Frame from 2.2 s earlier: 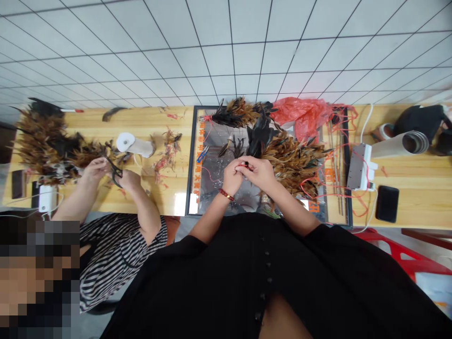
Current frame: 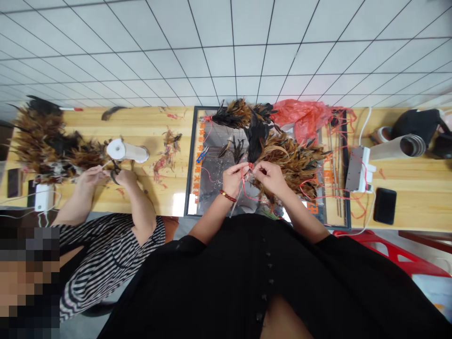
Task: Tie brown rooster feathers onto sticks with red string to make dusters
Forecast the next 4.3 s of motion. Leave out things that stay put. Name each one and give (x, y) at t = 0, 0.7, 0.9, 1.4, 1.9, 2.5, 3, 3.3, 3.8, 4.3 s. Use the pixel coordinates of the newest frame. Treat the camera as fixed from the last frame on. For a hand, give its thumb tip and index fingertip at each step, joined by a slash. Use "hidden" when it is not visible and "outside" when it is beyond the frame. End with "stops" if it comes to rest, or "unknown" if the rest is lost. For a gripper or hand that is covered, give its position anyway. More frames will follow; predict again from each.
feather duster on a stick: (255, 147) (264, 147) (262, 148) (261, 147) (261, 145) (247, 139) (253, 149) (250, 143) (239, 141) (237, 140)
left hand: (251, 168)/(248, 165) (246, 169)/(247, 164) (243, 165)/(246, 166) (239, 168)/(244, 169) (241, 167)/(242, 169) (237, 159)/(232, 166) (250, 175)/(241, 168) (253, 171)/(244, 170) (244, 158)/(246, 166) (241, 156)/(247, 163)
right hand: (255, 171)/(255, 174) (251, 168)/(243, 157) (250, 167)/(241, 156) (250, 163)/(244, 167) (246, 163)/(243, 167) (257, 168)/(255, 167) (253, 167)/(255, 171) (254, 166)/(257, 171) (253, 165)/(258, 168) (256, 161)/(259, 167)

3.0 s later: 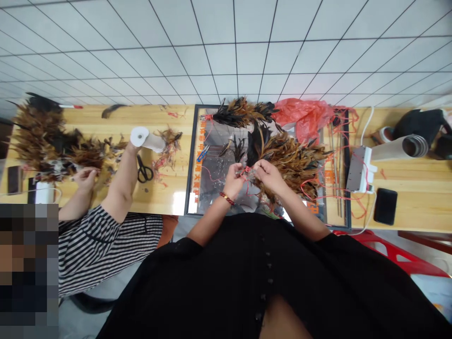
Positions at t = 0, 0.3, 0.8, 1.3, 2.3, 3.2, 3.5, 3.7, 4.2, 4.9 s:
feather duster on a stick: (254, 149) (251, 143) (240, 141) (238, 140) (241, 140) (238, 145) (232, 143) (204, 150) (212, 152) (223, 143)
red binding string: (248, 170) (249, 168) (249, 166) (251, 165) (248, 164) (242, 176) (239, 176) (224, 179) (222, 176) (232, 172)
small black feather tuft: (239, 149) (239, 149) (239, 149) (239, 149) (239, 149) (239, 149) (239, 149) (239, 149) (239, 150) (250, 142)
left hand: (251, 175)/(242, 167) (254, 171)/(245, 170) (245, 158)/(247, 166) (242, 156)/(248, 163) (243, 160)/(238, 162) (234, 155)/(246, 162) (235, 158)/(236, 165) (215, 159)/(216, 166) (202, 163)/(221, 165) (230, 159)/(228, 163)
right hand: (253, 167)/(255, 171) (255, 166)/(258, 170) (254, 165)/(259, 168) (257, 160)/(260, 166) (255, 172)/(254, 178) (247, 185)/(249, 192) (245, 188)/(246, 195) (245, 181)/(244, 183) (237, 162)/(241, 166) (242, 159)/(245, 165)

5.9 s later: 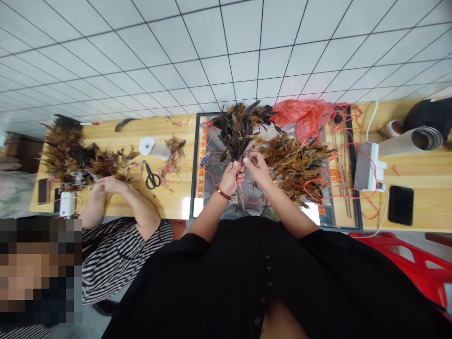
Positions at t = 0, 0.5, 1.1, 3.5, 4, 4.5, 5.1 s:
feather duster on a stick: (237, 143) (227, 138) (250, 150) (262, 183) (258, 180) (245, 157) (236, 156)
red binding string: (239, 184) (243, 166) (250, 172) (246, 176) (239, 186) (254, 184) (252, 185)
left hand: (240, 158)/(240, 166) (233, 149)/(236, 157) (250, 167)/(245, 173) (241, 182)/(244, 181) (242, 191)/(242, 189) (242, 170)/(243, 174) (237, 176)/(238, 174)
right hand: (241, 160)/(244, 162) (246, 169)/(248, 173) (248, 169)/(252, 173) (250, 170)/(247, 173) (258, 188)/(260, 192) (267, 192)/(268, 195) (265, 195)/(264, 200)

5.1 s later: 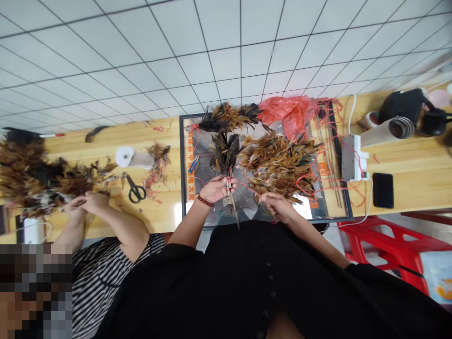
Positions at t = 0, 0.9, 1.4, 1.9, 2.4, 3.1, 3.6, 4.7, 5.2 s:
feather duster on a stick: (227, 160) (225, 164) (225, 171) (230, 169) (251, 162) (246, 161) (243, 160) (241, 161) (238, 166)
red binding string: (246, 188) (257, 194) (246, 190) (248, 185) (249, 189) (251, 194) (256, 188) (252, 187) (248, 184)
brown feather tuft: hidden hidden hidden (267, 174) (258, 180) (253, 166) (260, 165) (244, 167) (237, 170)
left hand: (230, 180)/(231, 178) (235, 179)/(234, 180) (233, 187)/(232, 188) (240, 181)/(236, 184) (249, 172)/(256, 182) (259, 182)/(250, 184) (262, 182)/(253, 181) (256, 180)/(251, 182) (249, 183)/(243, 184)
right hand: (261, 198)/(260, 202) (283, 217)/(283, 221) (257, 187)/(261, 184) (277, 179)/(273, 178) (261, 174)/(253, 179) (266, 157)/(263, 154) (253, 176)/(255, 176) (251, 177)/(253, 175) (249, 183)/(249, 187)

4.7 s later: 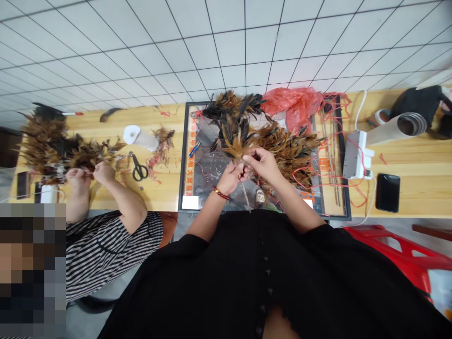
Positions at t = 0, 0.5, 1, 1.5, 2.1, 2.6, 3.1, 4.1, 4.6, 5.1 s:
feather duster on a stick: (235, 142) (232, 147) (250, 153) (259, 188) (244, 156) (222, 154) (222, 152) (222, 148) (208, 155) (207, 155)
red binding string: (244, 169) (242, 169) (236, 169) (243, 174) (252, 180) (235, 179) (234, 177) (232, 175) stops
left hand: (248, 162)/(244, 165) (241, 165)/(237, 167) (236, 176)/(234, 172) (239, 185)/(247, 185) (244, 174)/(237, 179) (226, 168)/(224, 172) unknown
right hand: (243, 157)/(246, 158) (243, 167)/(243, 172) (240, 170)/(240, 173) (242, 176)/(244, 177) (257, 185)/(259, 189) (241, 185)/(243, 189) (241, 164)/(243, 164) (227, 164)/(233, 168) (245, 160)/(244, 162) (241, 151)/(239, 151)

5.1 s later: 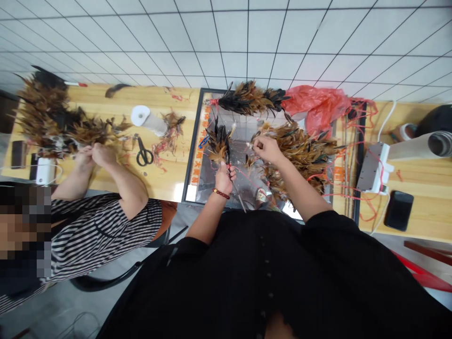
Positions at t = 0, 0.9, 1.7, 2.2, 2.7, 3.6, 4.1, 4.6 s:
feather duster on a stick: (220, 148) hidden (235, 142) (239, 140) (234, 142) (240, 141) (245, 140) (250, 137)
red binding string: (241, 172) hidden (249, 167) (250, 168) (250, 169) (251, 167) (252, 167) (254, 164)
brown feather tuft: hidden (252, 150) (248, 146) (251, 149) (241, 148) (245, 148) (253, 146) (252, 144)
right hand: (256, 148)/(253, 147) (248, 167)/(248, 171) (246, 146)/(245, 145) (251, 157)/(256, 162) (256, 151)/(257, 150) (249, 154)/(254, 159) (252, 158)/(260, 162) (253, 157)/(256, 157)

